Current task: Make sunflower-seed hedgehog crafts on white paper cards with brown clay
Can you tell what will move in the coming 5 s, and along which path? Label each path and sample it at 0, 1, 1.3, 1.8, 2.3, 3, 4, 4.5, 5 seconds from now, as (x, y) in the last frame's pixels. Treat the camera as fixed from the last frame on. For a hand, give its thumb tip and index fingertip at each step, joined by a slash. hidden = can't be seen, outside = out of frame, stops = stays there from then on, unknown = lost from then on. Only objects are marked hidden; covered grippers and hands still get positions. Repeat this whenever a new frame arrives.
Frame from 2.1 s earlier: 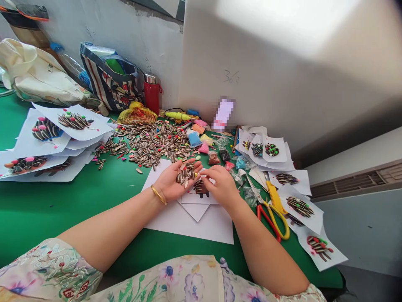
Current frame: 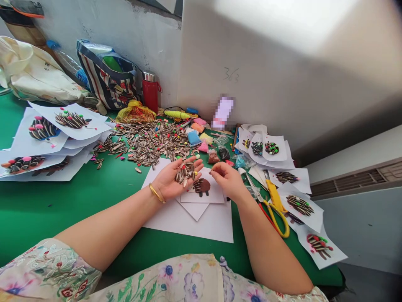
right hand: (212, 172)/(211, 172) (211, 180)/(207, 182) (209, 179)/(206, 182) (207, 179)/(205, 184) (210, 176)/(205, 177) (202, 173)/(199, 172) (211, 176)/(204, 173) (207, 183)/(205, 188) (205, 183)/(202, 187)

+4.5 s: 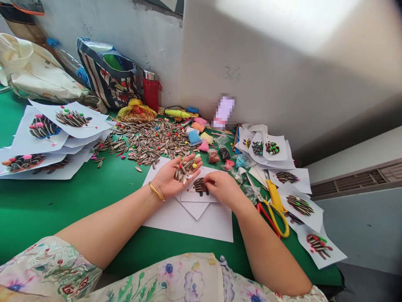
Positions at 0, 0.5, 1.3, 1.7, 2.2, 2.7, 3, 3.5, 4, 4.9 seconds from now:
striped sunflower seed: hidden hidden hidden hidden hidden (210, 171) (212, 176) (205, 185) hidden hidden
left hand: (181, 157)/(193, 155) (182, 158)/(193, 155) (184, 159)/(196, 156) (190, 162)/(201, 159) (189, 163)/(201, 160) (186, 160)/(198, 157) (181, 156)/(193, 153) (182, 156)/(193, 153) (181, 157)/(193, 153) (187, 161)/(200, 159)
right hand: (208, 183)/(205, 187) (206, 183)/(203, 186) (202, 179)/(196, 178) (197, 179)/(190, 173) (194, 179)/(190, 178) (213, 167)/(211, 169) (212, 184)/(207, 178) (209, 185)/(206, 188) (207, 185)/(204, 189) (203, 177)/(196, 175)

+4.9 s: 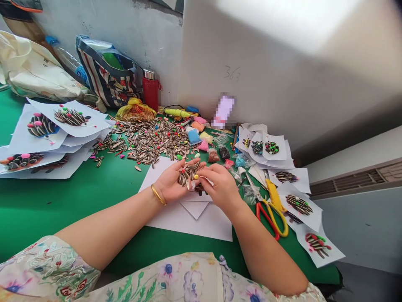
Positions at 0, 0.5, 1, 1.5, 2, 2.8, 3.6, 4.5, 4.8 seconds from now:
handful of sunflower seeds: (188, 175) (189, 182) (182, 167) (182, 167) (182, 168) (188, 174) (190, 178) (189, 183) (189, 176)
left hand: (187, 161)/(199, 158) (193, 165)/(200, 168) (179, 154)/(190, 151) (179, 154)/(191, 152) (179, 155)/(191, 151) (186, 159)/(198, 157) (192, 165)/(201, 164) (194, 166)/(200, 170) (188, 162)/(200, 160)
right hand: (202, 177)/(196, 175) (198, 175)/(192, 175) (212, 183)/(210, 184) (209, 186)/(206, 188) (209, 187)/(207, 190) (198, 183)/(196, 184) (200, 175)/(196, 168) (196, 175)/(191, 173) (212, 171)/(205, 169)

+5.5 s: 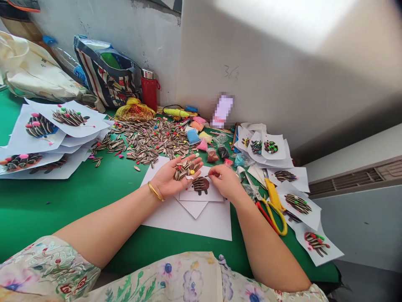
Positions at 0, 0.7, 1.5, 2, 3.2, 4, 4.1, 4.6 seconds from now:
handful of sunflower seeds: (185, 170) (185, 170) (186, 171) (188, 180) (183, 170) stops
left hand: (182, 157)/(194, 154) (182, 157)/(194, 155) (184, 158)/(196, 156) (192, 165)/(198, 167) (181, 157)/(193, 154) stops
right hand: (213, 176)/(209, 177) (209, 177)/(203, 179) (210, 173)/(205, 171) (195, 174)/(191, 172) (212, 181)/(209, 183) (207, 180)/(204, 183) (207, 180)/(204, 184) (210, 174)/(204, 174)

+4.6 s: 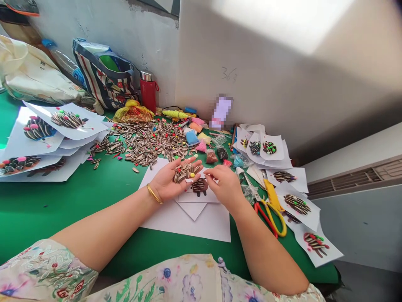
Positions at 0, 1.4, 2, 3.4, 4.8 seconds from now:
handful of sunflower seeds: (184, 173) (182, 172) (183, 173) (182, 172) (187, 183)
left hand: (182, 159)/(194, 157) (180, 159)/(192, 156) (182, 159)/(194, 157) (182, 159)/(194, 157) (190, 166)/(201, 168)
right hand: (208, 175)/(203, 175) (210, 181)/(207, 183) (210, 180)/(207, 183) (213, 185)/(208, 187) (196, 178)/(190, 174)

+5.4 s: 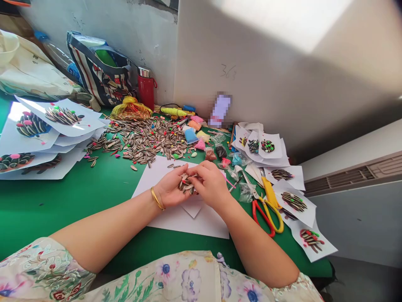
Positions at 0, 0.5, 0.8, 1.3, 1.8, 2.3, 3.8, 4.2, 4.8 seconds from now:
handful of sunflower seeds: (186, 184) (180, 171) (180, 171) (180, 172) (181, 173) (182, 173) (185, 179) (184, 178) (184, 172)
left hand: (190, 166)/(197, 170) (180, 157)/(192, 155) (179, 157)/(192, 155) (180, 157)/(193, 156) (180, 157)/(193, 156) (183, 159)/(195, 157) (188, 164)/(201, 162) (187, 164)/(201, 162) (182, 159)/(194, 157)
right hand: (192, 176)/(189, 176) (215, 182)/(211, 183) (211, 184)/(209, 188) (208, 183)/(206, 187) (210, 182)/(209, 184) (194, 184)/(187, 178) (189, 183)/(189, 181) (187, 184)/(188, 187) (218, 176)/(214, 176)

